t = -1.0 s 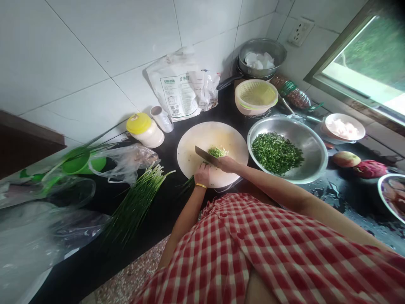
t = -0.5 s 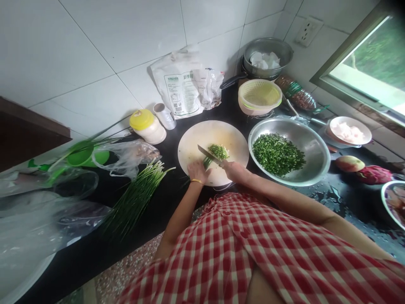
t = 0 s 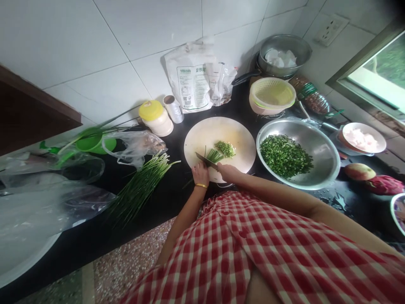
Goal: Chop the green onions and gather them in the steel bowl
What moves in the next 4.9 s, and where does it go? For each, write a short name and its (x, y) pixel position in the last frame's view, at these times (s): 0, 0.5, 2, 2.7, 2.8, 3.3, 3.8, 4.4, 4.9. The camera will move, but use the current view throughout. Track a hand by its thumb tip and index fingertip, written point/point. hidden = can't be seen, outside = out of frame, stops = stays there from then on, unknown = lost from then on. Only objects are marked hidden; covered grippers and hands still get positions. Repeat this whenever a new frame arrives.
cleaver knife: (207, 160) (225, 154) (207, 161) (242, 155) (244, 155) (238, 156) (220, 149) stops
small bunch of green onion stalks: (211, 158) (216, 157) (216, 157) (220, 158) (224, 157) (224, 154) (218, 153) stops
left hand: (207, 167)/(206, 164) (191, 154)/(189, 154) (201, 165)/(200, 167) (207, 155)/(206, 155) (216, 154)/(216, 154) (218, 164)/(218, 154) (219, 159)/(210, 147) (219, 159)/(214, 149) (218, 159)/(211, 150)
right hand: (223, 174)/(218, 169) (237, 168)/(237, 166) (218, 177)/(216, 172) (252, 170)/(251, 168) (254, 172)/(253, 169) (249, 172)/(247, 169) (234, 164)/(229, 159) stops

